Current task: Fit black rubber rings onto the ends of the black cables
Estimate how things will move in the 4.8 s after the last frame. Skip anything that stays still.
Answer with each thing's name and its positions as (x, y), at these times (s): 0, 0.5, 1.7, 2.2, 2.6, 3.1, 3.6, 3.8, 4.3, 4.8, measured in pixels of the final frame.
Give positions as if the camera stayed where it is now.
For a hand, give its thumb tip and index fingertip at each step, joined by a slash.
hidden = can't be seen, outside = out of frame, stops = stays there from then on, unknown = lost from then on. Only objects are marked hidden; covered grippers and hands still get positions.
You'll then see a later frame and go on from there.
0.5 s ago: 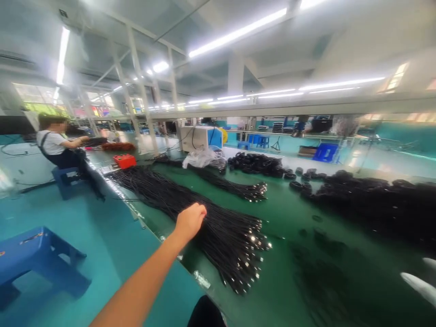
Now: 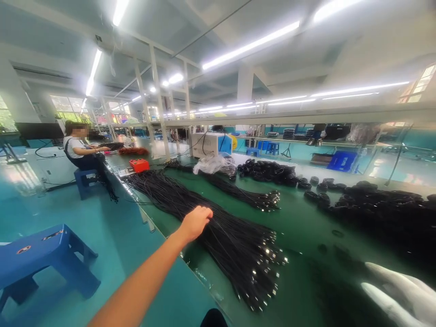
black cable: (211, 218) (267, 218) (345, 305) (361, 302) outside (341, 310) (346, 309) (349, 297) outside (342, 288)
left hand: (208, 220)/(212, 220) (247, 202)/(249, 203) (325, 294)/(313, 299) (300, 270)/(303, 284) (324, 270)/(320, 276) (325, 304)/(313, 301) (283, 263)/(283, 274) (295, 290)/(295, 304) (310, 300)/(302, 291) (289, 272)/(290, 283)

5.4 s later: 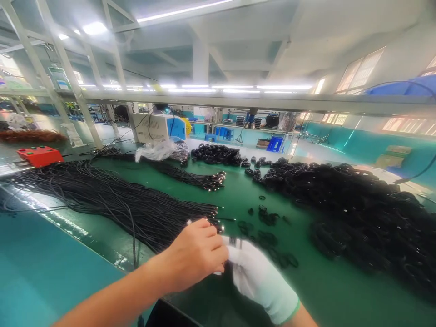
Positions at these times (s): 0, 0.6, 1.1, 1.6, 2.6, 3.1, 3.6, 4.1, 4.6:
black cable: (230, 264) (225, 285) (225, 282) (226, 268) (227, 298) (232, 297) (227, 264) (232, 257) (234, 255)
left hand: (227, 262)/(215, 261) (219, 249)/(215, 255) (220, 250)/(222, 253) (219, 266)/(220, 260) (221, 277)/(239, 267) (219, 271)/(240, 277) (217, 252)/(237, 253) (227, 244)/(227, 242) (227, 246)/(228, 243)
right hand: (223, 246)/(216, 244) (217, 266)/(207, 271) (226, 264)/(210, 268) (222, 290)/(207, 308) (219, 322)/outside (245, 288)/(228, 299) (212, 293)/(208, 250) (224, 261)/(216, 254) (226, 254)/(221, 257)

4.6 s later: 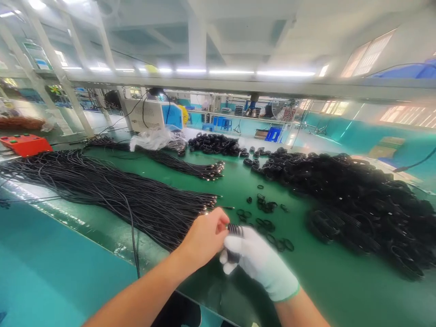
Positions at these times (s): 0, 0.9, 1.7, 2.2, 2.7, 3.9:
black cable: (234, 243) (229, 245) (271, 223) (256, 224) (252, 232) (242, 232)
black rubber ring: hidden hidden hidden (240, 229) (232, 247) (234, 235)
left hand: (226, 234)/(227, 231) (218, 237)/(226, 237) (241, 217)/(243, 220) (243, 223)/(239, 228) (223, 249)/(226, 251) (226, 235)/(233, 246)
right hand: (226, 242)/(220, 244) (216, 259)/(214, 249) (271, 212)/(259, 212) (244, 219)/(245, 215) (247, 244)/(241, 239) (229, 248)/(230, 229)

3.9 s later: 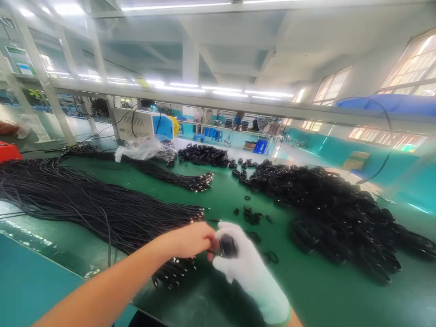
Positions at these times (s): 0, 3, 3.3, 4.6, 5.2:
black cable: hidden (205, 252) (223, 275) (240, 258) (234, 271)
left hand: (211, 250)/(218, 261) (177, 226)/(183, 229) (212, 240)/(214, 248) (216, 234)/(218, 243) (217, 234)/(217, 242)
right hand: (214, 264)/(216, 243) (218, 250)/(207, 251) (212, 252)/(197, 273) (250, 230)/(242, 238) (245, 256)/(218, 244)

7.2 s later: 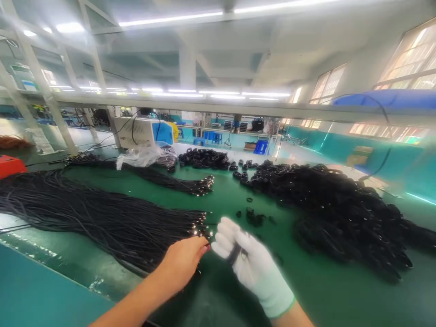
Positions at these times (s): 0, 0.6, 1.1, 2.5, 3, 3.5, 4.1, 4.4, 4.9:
black cable: (234, 253) (219, 273) (221, 296) (192, 310) (206, 313) (222, 317) (228, 255) (227, 256) (226, 265)
left hand: (205, 246)/(207, 256) (215, 267)/(208, 267) (213, 266)/(210, 267) (179, 309)/(199, 291) unknown
right hand: (239, 233)/(229, 222) (216, 263)/(206, 258) (214, 274)/(200, 285) unknown

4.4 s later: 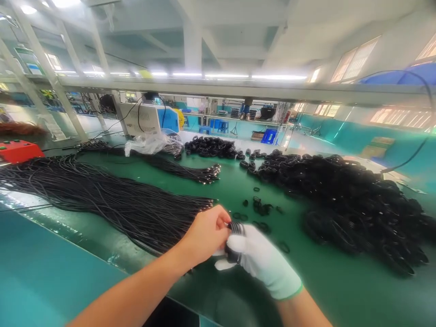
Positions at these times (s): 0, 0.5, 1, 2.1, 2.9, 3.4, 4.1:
black cable: (234, 243) (234, 251) (239, 244) (271, 223) (255, 234) (236, 240) (257, 242)
black rubber ring: hidden hidden hidden (238, 213) (238, 247) (235, 255) (242, 239)
left hand: (225, 233)/(229, 226) (226, 238)/(225, 236) (231, 260)/(231, 256) (237, 215)/(237, 218) (227, 256)/(228, 258) (237, 269)/(240, 234) (241, 225)/(241, 224)
right hand: (229, 241)/(217, 237) (225, 248)/(215, 246) (234, 236)/(229, 242) (259, 216)/(260, 214) (247, 252)/(241, 239) (227, 249)/(233, 215) (252, 258)/(242, 231)

